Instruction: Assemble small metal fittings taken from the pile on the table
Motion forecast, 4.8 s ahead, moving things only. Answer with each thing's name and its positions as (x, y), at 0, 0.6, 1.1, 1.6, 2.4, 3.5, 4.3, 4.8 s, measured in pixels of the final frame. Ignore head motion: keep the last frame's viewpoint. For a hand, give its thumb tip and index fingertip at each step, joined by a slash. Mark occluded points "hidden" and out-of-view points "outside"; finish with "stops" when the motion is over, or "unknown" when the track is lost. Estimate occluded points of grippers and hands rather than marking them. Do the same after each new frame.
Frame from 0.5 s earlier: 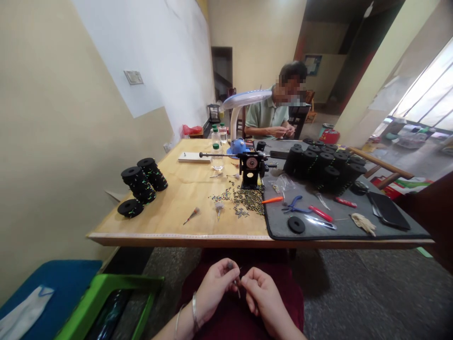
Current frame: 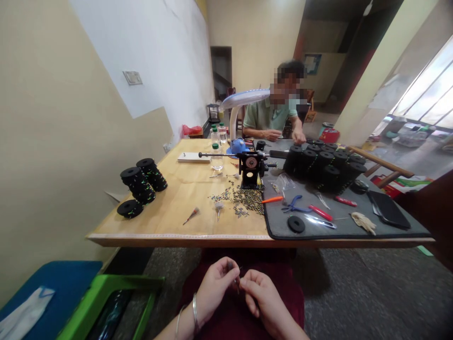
thin metal pin fitting with dark tip: (237, 283) (237, 278) (237, 273) (239, 275) (240, 276) (233, 275) (216, 278) (220, 269)
left hand: (242, 270)/(237, 273) (242, 271)/(238, 273) (240, 273)/(240, 277) (243, 276)/(242, 281) (247, 276)/(242, 279) (243, 276)/(243, 278) (233, 272)/(233, 271) (240, 264)/(236, 273)
right hand: (240, 278)/(246, 289) (242, 275)/(246, 286) (245, 269)/(246, 280) (245, 268)/(247, 277) (251, 264)/(251, 272) (243, 271)/(245, 277) (250, 276)/(253, 282) (248, 272)/(247, 278)

